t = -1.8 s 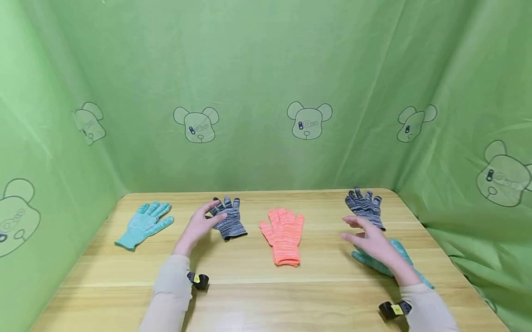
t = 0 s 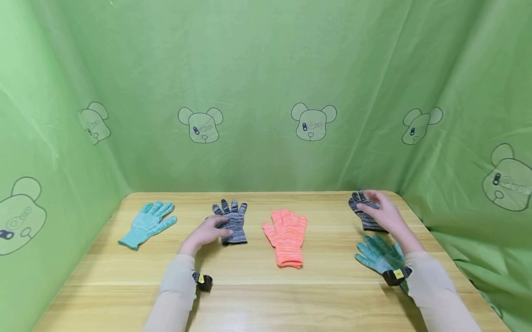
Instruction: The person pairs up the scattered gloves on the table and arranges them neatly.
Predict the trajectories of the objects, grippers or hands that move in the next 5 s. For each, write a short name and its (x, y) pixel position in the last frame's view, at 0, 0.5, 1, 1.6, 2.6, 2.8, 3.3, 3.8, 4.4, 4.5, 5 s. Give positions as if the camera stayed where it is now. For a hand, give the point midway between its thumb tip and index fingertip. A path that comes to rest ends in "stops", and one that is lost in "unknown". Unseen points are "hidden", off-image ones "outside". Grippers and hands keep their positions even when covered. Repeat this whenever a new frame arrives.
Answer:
gray striped knit glove: (232, 221) (232, 224) (232, 226) (233, 229) (234, 234) (234, 234) (235, 236) (236, 238) stops
left hand: (243, 223) (242, 223) (240, 223) (240, 226) (240, 237) (240, 238) (241, 241) (242, 242) stops
right hand: (372, 196) (376, 191) (378, 192) (377, 196) (378, 206) (378, 207) (378, 208) (377, 209) (377, 208) (377, 208) (374, 205)

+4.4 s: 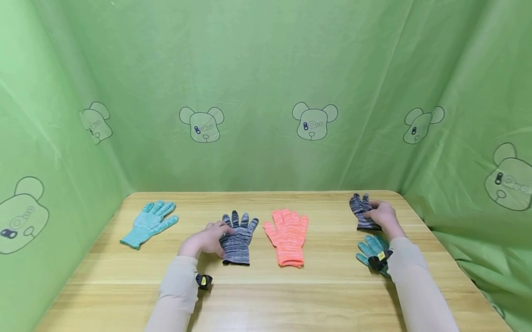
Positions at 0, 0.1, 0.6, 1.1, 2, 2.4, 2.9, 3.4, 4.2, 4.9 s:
gray striped knit glove: (363, 212) (363, 212) (360, 210) (356, 209) (344, 206) (336, 203) (324, 204) (307, 204) (284, 205) (266, 208)
left hand: (243, 244) (243, 244) (243, 245) (242, 243) (241, 231) (243, 221) (243, 210) (246, 206) (248, 204) (253, 208)
right hand: (379, 208) (378, 207) (375, 205) (371, 203) (357, 200) (350, 197) (338, 197) (321, 198) (299, 198) (281, 201)

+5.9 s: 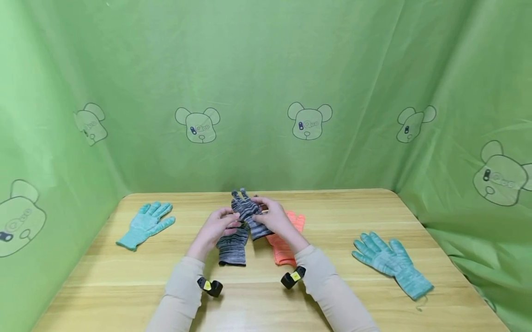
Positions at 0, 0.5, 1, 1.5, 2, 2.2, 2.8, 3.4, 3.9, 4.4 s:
gray striped knit glove: (249, 214) (249, 214) (247, 213) (245, 213) (243, 211) (242, 211) (238, 213) (234, 215) (231, 220) (229, 227)
left hand: (252, 212) (252, 216) (252, 213) (251, 213) (248, 212) (248, 212) (242, 214) (238, 217) (234, 221) (232, 225)
right hand: (265, 207) (264, 207) (263, 205) (263, 205) (263, 203) (263, 203) (260, 207) (256, 209) (252, 217) (249, 226)

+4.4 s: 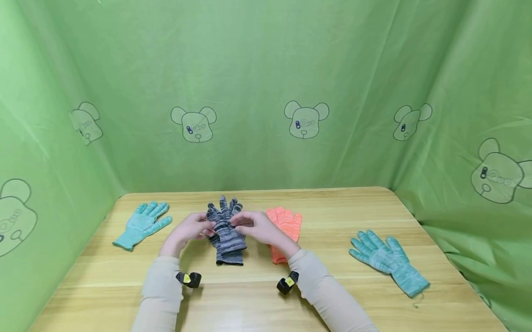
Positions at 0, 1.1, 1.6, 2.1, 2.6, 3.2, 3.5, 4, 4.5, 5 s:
gray striped knit glove: (226, 227) (226, 236) stops
left hand: (229, 224) (227, 229) (226, 232) (226, 233) (225, 231) (226, 231) (224, 233) (223, 237) (225, 238) (225, 240)
right hand: (246, 225) (246, 237) (248, 241) (249, 238) (255, 228) (252, 235) (256, 232) (257, 236) (255, 236) (255, 241)

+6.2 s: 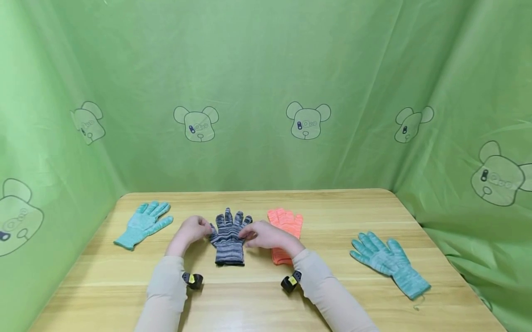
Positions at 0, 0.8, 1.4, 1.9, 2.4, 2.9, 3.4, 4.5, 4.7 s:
left hand: (225, 230) (235, 227) (233, 225) (230, 225) (226, 222) (224, 218) (220, 212) (203, 206) (196, 208)
right hand: (255, 240) (256, 242) (255, 241) (256, 238) (258, 235) (260, 230) (263, 224) (292, 216) (301, 217)

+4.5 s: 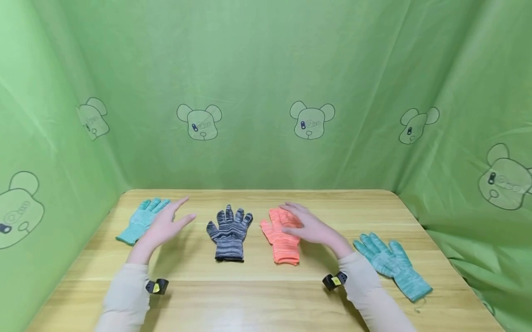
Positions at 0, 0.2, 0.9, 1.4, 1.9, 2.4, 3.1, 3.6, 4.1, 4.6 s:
teal knit glove: (141, 219) (141, 219) (141, 219) (141, 219) (141, 219) (148, 219) (146, 223) (146, 227) (148, 231) (148, 233)
teal knit glove: (394, 265) (394, 265) (394, 265) (394, 265) (394, 265) (394, 265) (394, 265) (390, 266) (386, 263) (376, 259)
left hand: (205, 204) (198, 206) (181, 208) (173, 209) (168, 212) (163, 216) (157, 222) (154, 226) (154, 232) (154, 236)
right hand: (294, 216) (303, 217) (322, 221) (335, 225) (351, 230) (364, 232) (381, 243) (382, 252) (378, 250) (370, 246)

